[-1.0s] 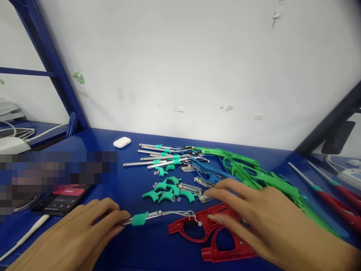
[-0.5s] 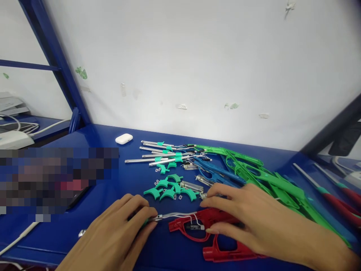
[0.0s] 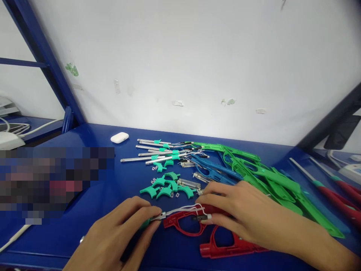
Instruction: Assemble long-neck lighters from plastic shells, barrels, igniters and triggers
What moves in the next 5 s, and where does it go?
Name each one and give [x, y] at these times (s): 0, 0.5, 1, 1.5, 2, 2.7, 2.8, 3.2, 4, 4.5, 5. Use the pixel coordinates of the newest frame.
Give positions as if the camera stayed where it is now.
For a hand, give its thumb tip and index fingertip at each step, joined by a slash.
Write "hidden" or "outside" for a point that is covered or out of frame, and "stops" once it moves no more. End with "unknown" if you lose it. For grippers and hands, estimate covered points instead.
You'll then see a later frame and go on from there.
metal barrel with teal collar and wired igniter: [141, 223] [142, 226] [145, 226] [142, 222] [141, 221] [139, 221] [140, 221] [140, 221] [147, 213] [119, 217] [122, 217]
teal plastic trigger: [165, 192] [165, 192] [165, 192] [165, 192] [165, 192] [165, 192] [165, 192] [165, 192] [166, 192] [189, 215] [191, 216]
right hand: [202, 219]/[198, 211] [202, 219]/[195, 212] [201, 219]/[195, 211] [205, 227]/[202, 216] [203, 221]/[211, 222] [205, 215]/[210, 216] [205, 216]/[210, 217] [204, 216]/[209, 217] [203, 218]/[209, 220] [203, 216]/[207, 218] [203, 216]/[204, 218]

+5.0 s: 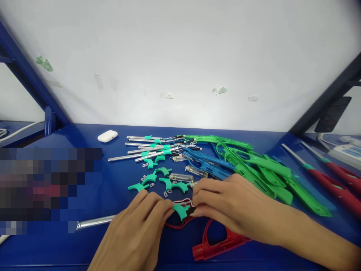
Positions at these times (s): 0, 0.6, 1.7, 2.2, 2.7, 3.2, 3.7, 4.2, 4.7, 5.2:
metal barrel with teal collar and wired igniter: [107, 220] [116, 216] [130, 213] [132, 214] [132, 215] [127, 215] [102, 220] [102, 220] [98, 219] [95, 224]
left hand: [160, 208]/[174, 212] [152, 211]/[176, 211] [167, 228]/[180, 213] [154, 228]/[178, 217] [160, 231]/[180, 216] [153, 229]/[177, 214] [161, 204]/[174, 205] [160, 204]/[173, 209] [158, 205]/[168, 206] [160, 205]/[170, 204]
right hand: [193, 210]/[196, 211] [192, 216]/[197, 216] [195, 214]/[204, 220] [199, 210]/[203, 223] [199, 206]/[200, 222] [220, 207]/[200, 222] [203, 194]/[189, 196] [206, 184]/[190, 189] [199, 188]/[199, 185] [206, 185]/[199, 186]

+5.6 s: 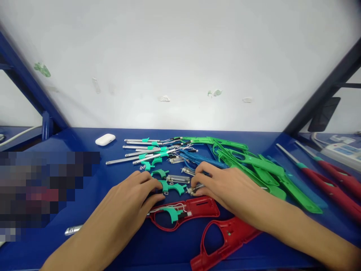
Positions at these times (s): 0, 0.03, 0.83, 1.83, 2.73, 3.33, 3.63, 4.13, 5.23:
metal barrel with teal collar and wired igniter: [78, 229] [78, 229] [78, 229] [78, 229] [78, 229] [119, 216] [119, 216] [119, 216] [115, 218]
clear gas tank: [196, 189] [196, 189] [196, 188] [191, 200] [196, 182] [197, 191] [196, 194] stops
small metal valve lever: hidden hidden [171, 189] [180, 206] [186, 184] [186, 196] [184, 199] [183, 200] [182, 197]
left hand: [156, 189]/[162, 194] [157, 189]/[161, 194] [166, 186]/[175, 188] [176, 197]/[158, 217] [167, 191]/[178, 189] [174, 194]/[184, 205] [174, 194]/[184, 202] [173, 195]/[184, 204] [173, 194]/[181, 196]
right hand: [205, 186]/[196, 189] [205, 186]/[197, 190] [192, 190]/[187, 185] [197, 194]/[184, 195] [202, 183]/[189, 182] [205, 190]/[193, 193] [196, 196]/[188, 195] [193, 199]/[187, 196] [194, 194]/[187, 195]

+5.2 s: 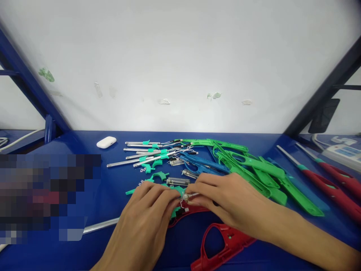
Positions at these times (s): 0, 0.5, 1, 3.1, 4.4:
metal barrel with teal collar and wired igniter: [116, 221] [121, 219] [122, 218] [125, 219] [77, 231]
red lighter shell cover half: [228, 240] [228, 240] [228, 240] [182, 196] [184, 207]
clear gas tank: [193, 196] [194, 199] [195, 202] [193, 206] hidden
left hand: [173, 197]/[181, 199] [168, 215]/[177, 202] [163, 216]/[183, 203] [142, 195]/[146, 190] [147, 206]/[157, 205]
right hand: [194, 197]/[187, 198] [203, 195]/[188, 197] [211, 196]/[183, 199] [198, 206]/[186, 185] [201, 212]/[189, 202]

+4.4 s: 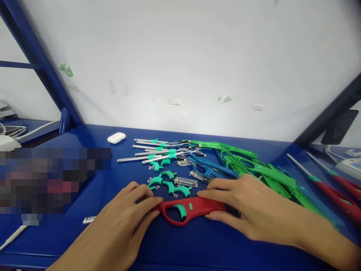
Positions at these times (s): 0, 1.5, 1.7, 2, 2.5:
metal barrel with teal collar and wired igniter: [92, 219] [143, 211] [145, 208] [150, 208] [146, 198]
red lighter shell base half: [192, 215] [193, 213] [192, 211] [193, 209] [195, 205]
red lighter shell cover half: [193, 206] [194, 205] [193, 204] [194, 202] [196, 197]
teal plastic trigger: [181, 210] [184, 208] [183, 207] [184, 205] [184, 202]
left hand: [157, 202]/[165, 202] [141, 218]/[150, 198] [150, 209]/[149, 206] [143, 209]/[152, 207] [152, 199]/[156, 186]
right hand: [208, 214]/[196, 202] [208, 212]/[199, 198] [207, 207]/[202, 199] [209, 206]/[203, 196] [208, 203]/[199, 189]

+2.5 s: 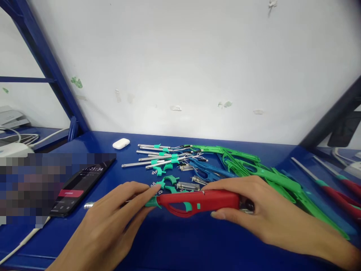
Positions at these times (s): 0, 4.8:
metal barrel with teal collar and wired igniter: [151, 202] [125, 221]
red lighter shell base half: [197, 209] [189, 234]
red lighter shell cover half: [199, 201] [190, 226]
teal plastic trigger: [187, 206] [172, 218]
right hand: [211, 207]/[201, 193] [226, 223]/[235, 234]

